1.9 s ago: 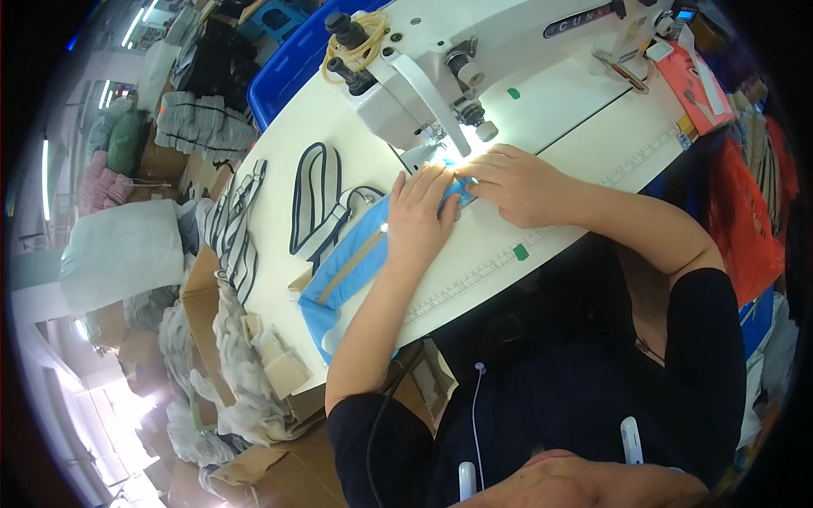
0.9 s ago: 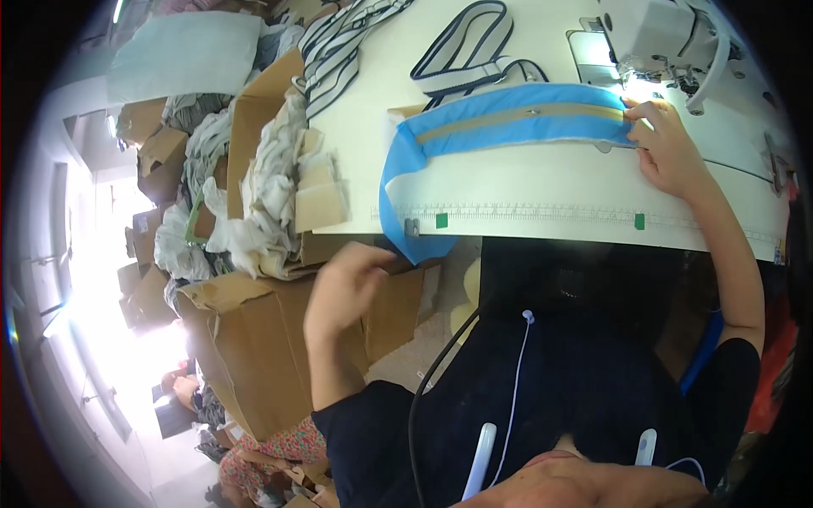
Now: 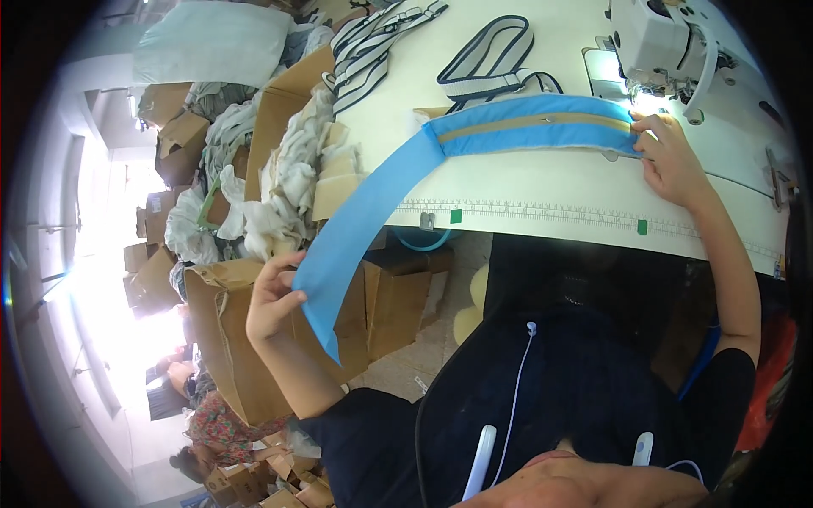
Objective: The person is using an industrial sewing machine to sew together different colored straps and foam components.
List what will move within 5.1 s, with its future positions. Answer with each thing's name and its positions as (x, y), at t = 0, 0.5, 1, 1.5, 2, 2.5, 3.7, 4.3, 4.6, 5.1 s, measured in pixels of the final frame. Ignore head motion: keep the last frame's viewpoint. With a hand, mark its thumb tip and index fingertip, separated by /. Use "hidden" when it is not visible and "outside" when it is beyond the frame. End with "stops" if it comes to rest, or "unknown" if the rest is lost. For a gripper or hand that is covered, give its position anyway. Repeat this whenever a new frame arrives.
blue zippered pouch with foam backing and striped strap: (489, 130) (448, 143) (537, 122) (507, 126) (510, 127) (510, 129) (510, 117) (515, 114) stops
left hand: (306, 295)/(297, 248) (196, 290)/(197, 279) (543, 104)/(548, 94) (618, 125)/(612, 110) (605, 135)/(622, 123) (612, 143)/(623, 125) (623, 142)/(630, 122) (622, 136)/(628, 118) (619, 137)/(625, 117) (619, 138)/(626, 125)

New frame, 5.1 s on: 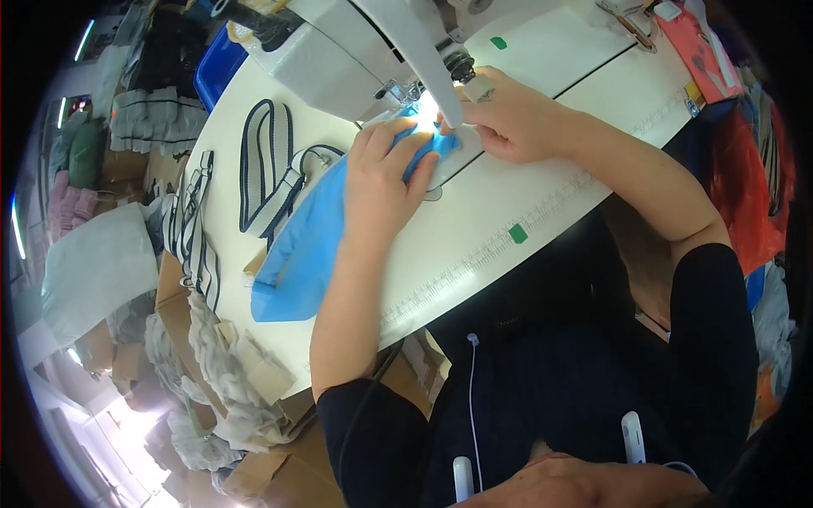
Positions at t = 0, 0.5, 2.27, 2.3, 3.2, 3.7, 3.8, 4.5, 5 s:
blue zippered pouch with foam backing and striped strap: (318, 231) (317, 233) (308, 232) (308, 230) (287, 215) (291, 212) (292, 212) (338, 235) (190, 344)
left hand: (430, 157)/(426, 139) (428, 158)/(425, 140) (411, 140)/(408, 133) (411, 140)/(408, 132) (389, 124)/(379, 104) (399, 122)/(389, 100) (395, 123)/(382, 102) (238, 253)/(223, 261) (122, 327)/(109, 316)
right hand: (488, 125)/(467, 139) (479, 130)/(459, 143) (473, 123)/(445, 125) (472, 122)/(444, 125) (469, 111)/(438, 113) (475, 108)/(448, 114) (472, 112)/(444, 120) (451, 164)/(429, 170) (406, 418)/(358, 435)

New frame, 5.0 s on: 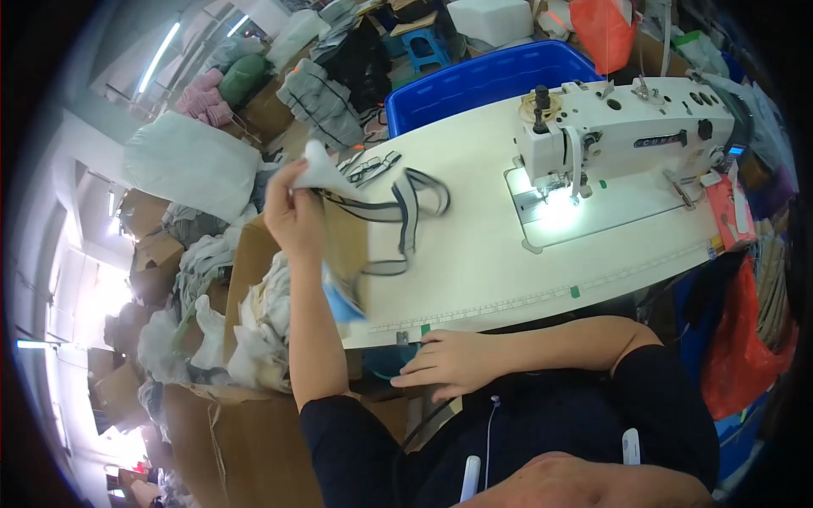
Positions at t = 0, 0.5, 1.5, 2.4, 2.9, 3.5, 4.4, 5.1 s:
blue zippered pouch with foam backing and striped strap: (337, 235) (370, 246) (449, 209) (463, 243) (471, 245) (468, 248) (467, 250) (463, 244)
left hand: (299, 184)/(302, 169) (313, 185)/(297, 169) (463, 238)/(451, 206) (523, 241)/(534, 217) (532, 254)/(549, 238) (535, 242)/(544, 229) (532, 237)/(541, 227) (529, 228)/(534, 221)
right hand: (436, 395)/(397, 380) (384, 193)/(324, 151) (443, 166)/(429, 146) (590, 236)/(567, 228) (605, 259)/(589, 257) (583, 230)/(560, 229) (583, 238)/(558, 228) (581, 221)/(558, 220)

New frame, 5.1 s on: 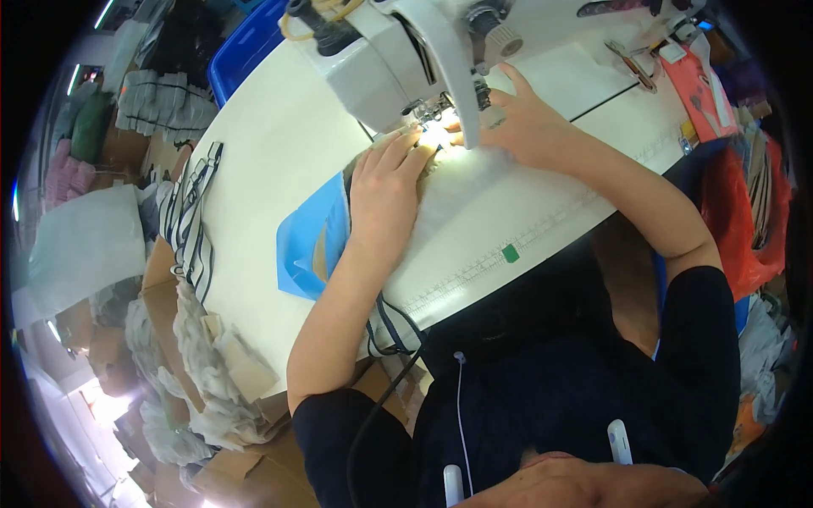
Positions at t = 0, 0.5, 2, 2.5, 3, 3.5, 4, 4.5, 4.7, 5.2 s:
blue zippered pouch with foam backing and striped strap: (338, 229) (342, 227) (324, 208) (329, 222) (332, 241) (337, 239) (336, 236) (337, 239) (335, 231) (328, 228)
left hand: (423, 169)/(427, 156) (426, 172)/(431, 158) (410, 147)/(400, 140) (416, 158)/(411, 141) (417, 188)/(426, 161) (426, 185)/(439, 155) (421, 178)/(433, 148) (431, 181)/(434, 162) (428, 170)/(431, 151) (419, 168)/(420, 157)
right hand: (498, 130)/(464, 140) (505, 133)/(461, 143) (490, 106)/(495, 115) (499, 127)/(495, 133) (502, 142)/(477, 154) (504, 133)/(468, 142) (500, 130)/(466, 138) (500, 140)/(465, 149) (499, 129)/(461, 138) (494, 126)/(454, 137)

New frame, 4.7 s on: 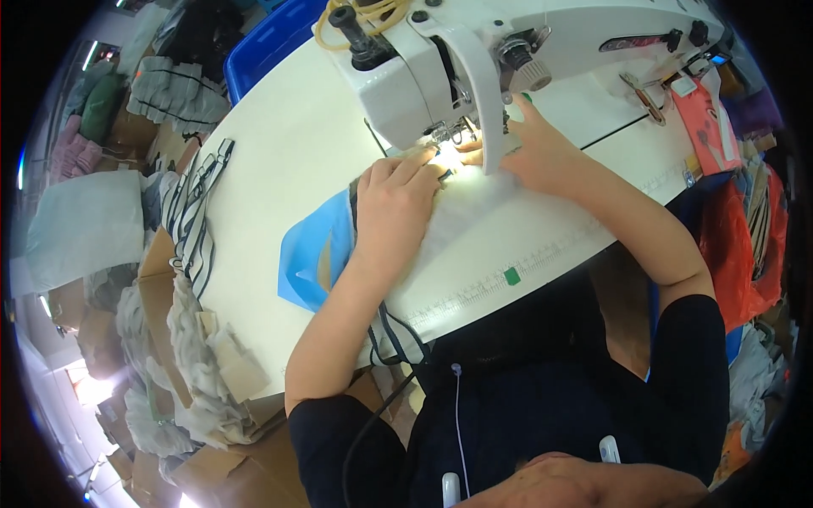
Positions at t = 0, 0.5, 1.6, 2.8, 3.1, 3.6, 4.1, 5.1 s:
blue zippered pouch with foam backing and striped strap: (338, 241) (331, 237) (327, 222) (340, 230) (359, 239) (370, 208) (363, 193) (364, 186)
left hand: (435, 189)/(439, 170) (426, 186)/(428, 175) (414, 162)/(415, 149) (319, 307)/(319, 258) (239, 225)/(238, 183) (328, 261)/(320, 228) (418, 220)/(409, 206) (417, 212)/(418, 186)
right hand: (507, 153)/(470, 160) (503, 150)/(462, 158) (491, 141)/(473, 147) (432, 255)/(415, 252) (493, 217)/(492, 214) (516, 194)/(506, 194) (528, 163)/(499, 141) (467, 195)/(460, 164)

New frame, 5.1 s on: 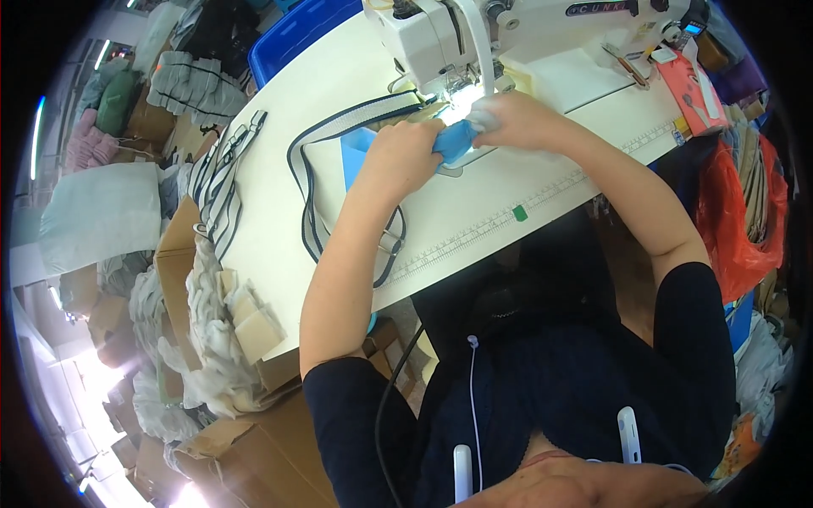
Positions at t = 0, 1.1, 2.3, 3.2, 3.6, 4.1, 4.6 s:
blue zippered pouch with foam backing and striped strap: (387, 140) (389, 144) (383, 143) (386, 138) (385, 132) (380, 130) (378, 126)
left hand: (435, 161)/(435, 140) (455, 151)/(459, 133) (453, 145)/(450, 126) (441, 156)/(459, 139) (436, 148)/(456, 133) (439, 142)/(452, 129) (430, 143)/(445, 131)
right hand: (478, 147)/(472, 123) (508, 123)/(487, 133) (489, 122)/(475, 119) (504, 143)/(478, 137) (498, 129)/(472, 128) (501, 123)/(471, 126) (494, 120)/(462, 117)

